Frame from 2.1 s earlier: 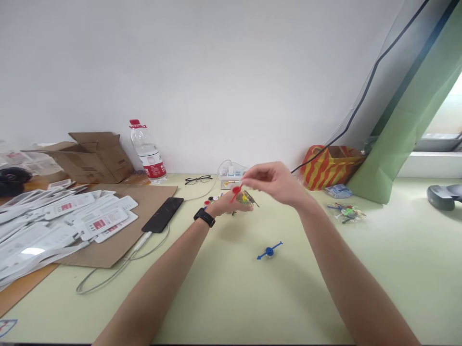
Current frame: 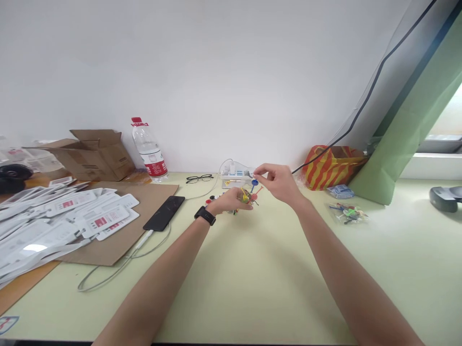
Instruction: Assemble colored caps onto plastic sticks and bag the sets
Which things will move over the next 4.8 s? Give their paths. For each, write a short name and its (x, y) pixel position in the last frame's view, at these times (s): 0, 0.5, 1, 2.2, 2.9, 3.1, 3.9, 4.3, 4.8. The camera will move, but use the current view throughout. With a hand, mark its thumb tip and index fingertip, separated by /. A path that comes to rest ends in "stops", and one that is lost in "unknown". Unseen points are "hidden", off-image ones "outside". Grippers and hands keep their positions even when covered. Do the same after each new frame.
clear zip bag of colored spinners: (246, 197) (248, 197) (251, 202) (257, 208) (252, 199) (257, 207) (254, 200) (257, 211) (253, 208)
assembled red arrow spinner: (253, 197) (256, 198) hidden (262, 205) (257, 194) (261, 206) (257, 203) (261, 214) (258, 212)
assembled blue arrow spinner: (255, 183) (255, 191) (256, 198) (261, 198) (256, 188) (258, 202) (257, 198) (257, 209) (254, 206)
left hand: (254, 210)/(251, 206) (255, 210)/(254, 204) (257, 215)/(255, 209) (265, 209)/(269, 200) (256, 195)/(264, 186) (258, 198)/(264, 188) (251, 184)/(248, 162) (251, 194)/(250, 192) (253, 195)/(252, 196)
right hand: (257, 176)/(256, 177) (258, 180)/(255, 181) (260, 189)/(256, 192) (263, 186)/(264, 190) (262, 180)/(263, 185) (258, 185)/(261, 190) (260, 182)/(259, 184) (260, 188)/(259, 190) (262, 186)/(261, 192)

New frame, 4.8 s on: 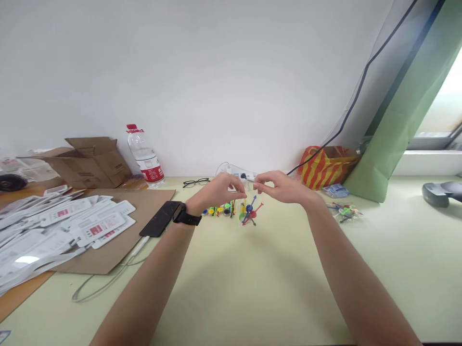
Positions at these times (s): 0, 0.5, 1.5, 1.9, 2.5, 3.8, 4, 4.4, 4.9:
clear zip bag of colored spinners: (249, 210) (252, 219) (248, 217) (252, 231) (252, 254) (253, 254) (252, 254) (251, 256) (250, 269)
assembled red arrow spinner: (253, 214) (257, 221) (253, 219) (254, 230) (258, 254) (261, 255) (260, 256) (259, 258) (258, 270)
assembled blue arrow spinner: (249, 209) (253, 215) (250, 215) (251, 225) (253, 250) (256, 249) (255, 250) (254, 252) (254, 263)
left hand: (248, 198)/(248, 199) (252, 206)/(249, 209) (252, 208)/(254, 196) (254, 217)/(258, 222) (250, 233)/(251, 231) (241, 224)/(244, 221) (239, 219)/(244, 221) (245, 222)/(247, 217) (256, 233)/(255, 236)
right hand: (257, 189)/(256, 195) (252, 204)/(251, 209) (258, 202)/(254, 186) (259, 215)/(256, 209) (262, 231)/(266, 238) (270, 225)/(263, 225) (270, 224)/(263, 227) (265, 231)/(261, 221) (256, 235)/(256, 238)

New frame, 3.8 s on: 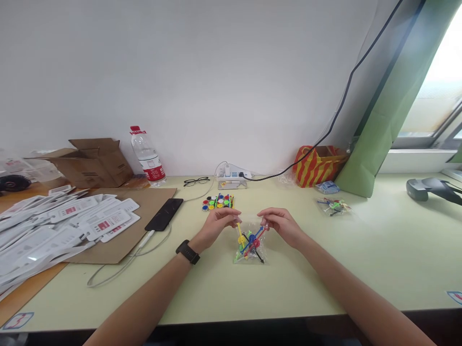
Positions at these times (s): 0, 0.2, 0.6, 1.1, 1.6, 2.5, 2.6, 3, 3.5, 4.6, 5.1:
clear zip bag of colored spinners: (249, 242) (248, 243) (247, 244) (246, 255) (248, 246) (247, 254) (248, 255) (250, 250) (251, 246) (252, 248) (249, 242)
assembled red arrow spinner: (256, 243) (255, 244) (254, 246) (253, 255) (255, 248) (254, 254) (254, 255) (257, 251) (257, 248) (259, 248) (256, 244)
assembled blue arrow spinner: (252, 238) (251, 239) (250, 241) (249, 250) (250, 243) (249, 250) (249, 250) (252, 248) (252, 245) (255, 245) (251, 239)
left hand: (238, 216)/(240, 214) (236, 212)/(241, 214) (242, 215)/(243, 210) (251, 223)/(251, 227) (243, 218)/(242, 222) (249, 223)/(250, 224) (250, 225)/(249, 227) (245, 222)/(244, 225) (244, 222)/(243, 221) (247, 224)/(246, 217) (241, 219)/(241, 212)
right hand: (264, 216)/(258, 217) (264, 215)/(258, 218) (259, 221)/(256, 214) (251, 225)/(252, 228) (257, 219)/(259, 224) (254, 223)/(256, 228) (254, 223)/(256, 229) (258, 220)/(260, 226) (259, 222)/(259, 223) (253, 222)/(251, 223) (259, 217)/(259, 221)

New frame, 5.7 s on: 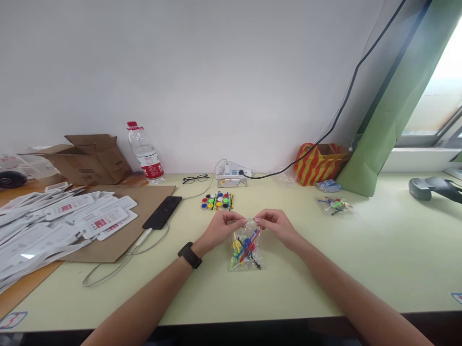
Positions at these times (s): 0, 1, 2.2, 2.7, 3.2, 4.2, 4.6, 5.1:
right hand: (254, 222)/(255, 224) (259, 219)/(256, 219) (252, 226)/(253, 232) (258, 222)/(259, 228) (257, 225)/(262, 232) (256, 224)/(253, 227) (257, 224)/(256, 231) (258, 220)/(251, 216)

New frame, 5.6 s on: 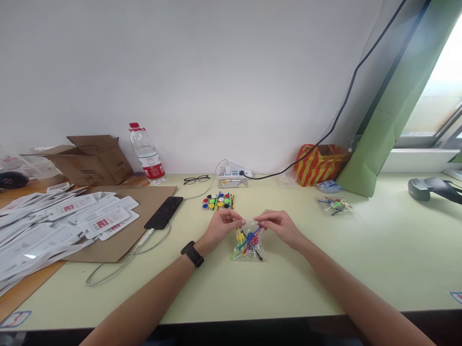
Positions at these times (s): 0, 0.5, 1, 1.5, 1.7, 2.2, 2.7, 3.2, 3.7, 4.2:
clear zip bag of colored spinners: (248, 241) (252, 245) (248, 249) (250, 249) (251, 247) (267, 220) (295, 201) (314, 199) stops
assembled red arrow spinner: (255, 241) (260, 245) (256, 247) (259, 248) (259, 246) (274, 221) hidden hidden hidden hidden
assembled blue arrow spinner: (250, 236) (255, 240) (251, 244) (254, 244) (255, 244) (271, 217) hidden hidden hidden hidden
left hand: (246, 223)/(242, 221) (248, 223)/(248, 225) (251, 226)/(250, 230) (251, 226)/(252, 230) (249, 225)/(247, 229) (243, 215)/(244, 221) (244, 219)/(244, 226) (238, 219)/(239, 218) (242, 216)/(237, 198) (246, 207)/(238, 197)
right hand: (260, 222)/(254, 223) (257, 223)/(257, 230) (256, 225)/(258, 235) (255, 227)/(255, 234) (257, 225)/(258, 231) (278, 205)/(275, 208) (288, 209)/(288, 217) (291, 207)/(298, 195) (272, 215)/(274, 205) (271, 215)/(274, 205)

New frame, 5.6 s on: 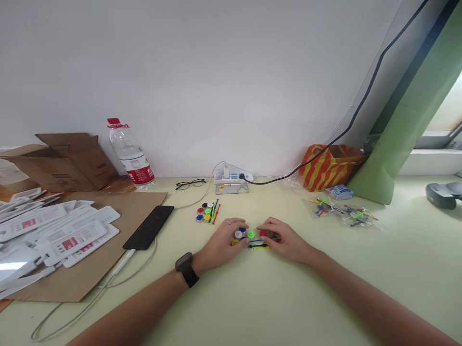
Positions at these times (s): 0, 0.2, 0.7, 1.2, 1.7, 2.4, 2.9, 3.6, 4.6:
red round cap: (263, 234) (261, 237) (255, 244) (250, 241) (250, 233) (252, 242) (250, 241) hidden hidden
red plastic arrow stick: (272, 235) (273, 237) (276, 237) (279, 238) (284, 238) (257, 242) (263, 242) hidden (261, 259)
black plastic arrow stick: (258, 246) (269, 268) stops
yellow plastic arrow stick: (261, 249) (283, 269) stops
green plastic arrow stick: hidden hidden (270, 248) (273, 237) (273, 237) hidden hidden hidden hidden
left hand: (249, 240)/(252, 230) (246, 236)/(255, 230) (253, 252)/(261, 244) (252, 245)/(254, 241) (258, 243)/(255, 231) (262, 249)/(260, 237) (256, 245)/(258, 240) (256, 259)/(258, 261) (254, 255)/(266, 252)
right hand: (262, 238)/(255, 233) (263, 243)/(254, 232) (283, 249)/(281, 249) (289, 241)/(288, 240) (290, 239)/(293, 239) (262, 241)/(256, 244) (266, 246)/(256, 246) (262, 242)/(261, 244) (264, 235)/(261, 235)

